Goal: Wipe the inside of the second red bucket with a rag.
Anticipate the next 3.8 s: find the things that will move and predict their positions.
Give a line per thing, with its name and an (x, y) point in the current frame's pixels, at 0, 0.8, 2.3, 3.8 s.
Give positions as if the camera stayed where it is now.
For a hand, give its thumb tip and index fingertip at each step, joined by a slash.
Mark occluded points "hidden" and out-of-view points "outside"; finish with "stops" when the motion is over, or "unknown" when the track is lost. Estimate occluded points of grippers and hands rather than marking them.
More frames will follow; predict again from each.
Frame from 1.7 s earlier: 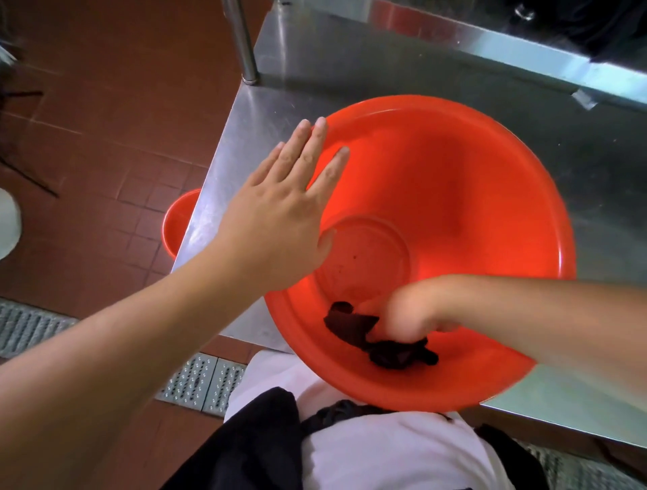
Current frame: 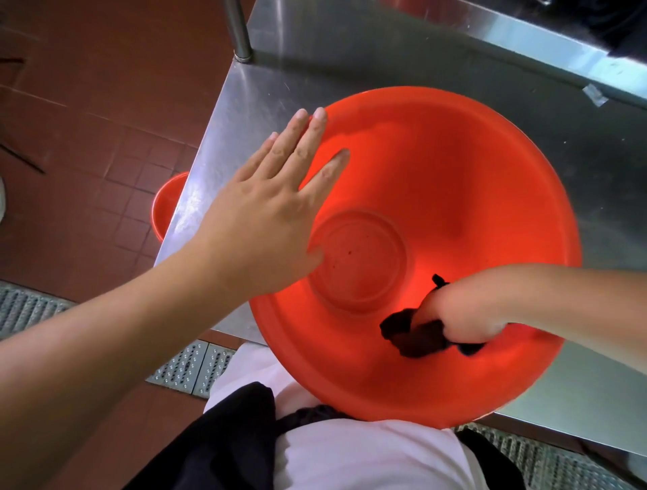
dark grey and purple rag: (427, 331) (357, 321) (354, 341) (483, 331)
left hand: (315, 240)/(334, 142) (344, 184)/(402, 109) (339, 233)/(333, 145) (315, 253)/(334, 172)
right hand: (451, 341)/(422, 337) (349, 319)/(351, 317) (356, 340)/(358, 350) (508, 330)/(482, 343)

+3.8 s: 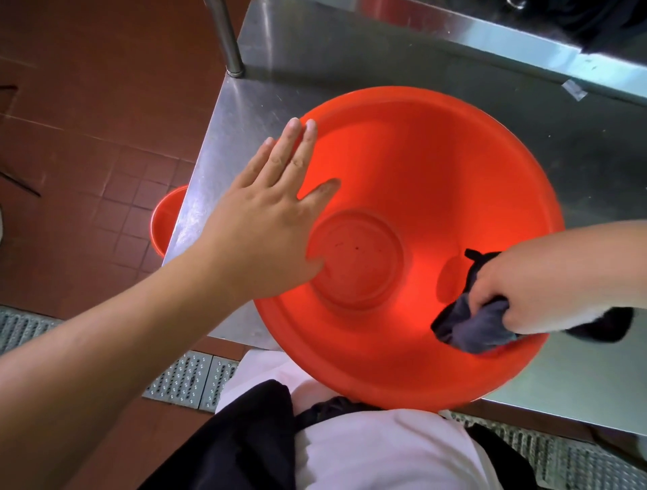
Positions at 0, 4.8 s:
red plastic bucket: (404, 249) (415, 235)
dark grey and purple rag: (483, 318) (343, 229)
left hand: (318, 253)/(331, 176) (336, 228)/(324, 135)
right hand: (507, 315)/(484, 330) (355, 246)/(344, 228)

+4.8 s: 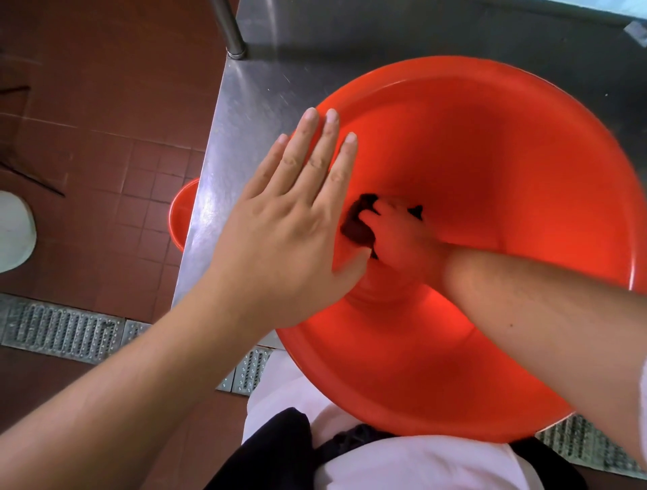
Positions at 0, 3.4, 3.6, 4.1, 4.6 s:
red plastic bucket: (455, 248) (461, 251) (460, 249) (458, 253) (461, 268)
dark grey and purple rag: (364, 222) hidden hidden hidden (380, 298)
left hand: (359, 239)/(340, 132) (364, 242)/(347, 134) (365, 242)/(350, 136) (370, 242)/(358, 136) (368, 247)/(361, 139)

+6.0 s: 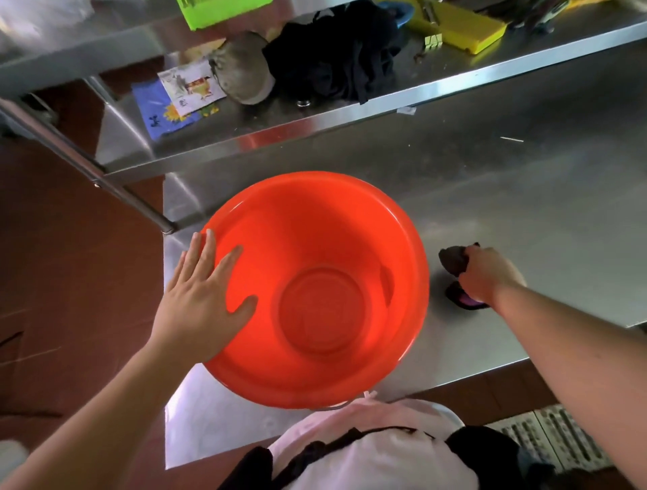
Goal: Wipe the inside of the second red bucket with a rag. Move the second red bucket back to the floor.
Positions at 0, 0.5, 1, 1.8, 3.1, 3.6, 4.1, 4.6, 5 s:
red plastic bucket: (309, 290) (310, 291) (313, 290) (309, 301) outside outside outside outside outside
dark grey and purple rag: (461, 277) (458, 292) (458, 292) (458, 292) hidden hidden hidden hidden hidden
left hand: (255, 295)/(236, 241) (256, 295)/(236, 239) (244, 280)/(211, 232) (184, 309)/(199, 316) outside outside outside outside outside
right hand: (469, 280)/(467, 260) (439, 220)/(432, 233) (412, 208)/(411, 235) (424, 253)/(417, 259) outside outside outside outside (18, 311)/(15, 314)

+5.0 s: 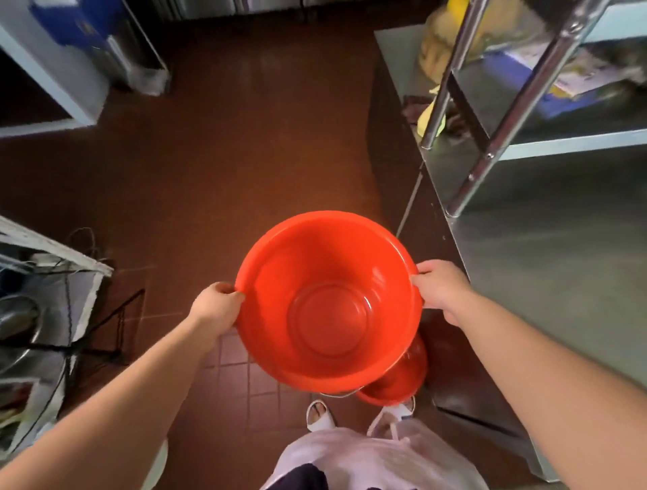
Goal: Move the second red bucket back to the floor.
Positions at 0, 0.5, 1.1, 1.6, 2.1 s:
red plastic bucket: (330, 301) (353, 249) (353, 237) (357, 252) (364, 267)
left hand: (241, 298)/(243, 296) (278, 246)/(281, 248) (302, 234)/(310, 233) (322, 251)/(321, 251) (333, 261)/(331, 263)
right hand: (411, 279)/(403, 281) (426, 240)/(416, 240) (400, 246)/(403, 242) (395, 262)/(398, 259) (398, 279)/(401, 275)

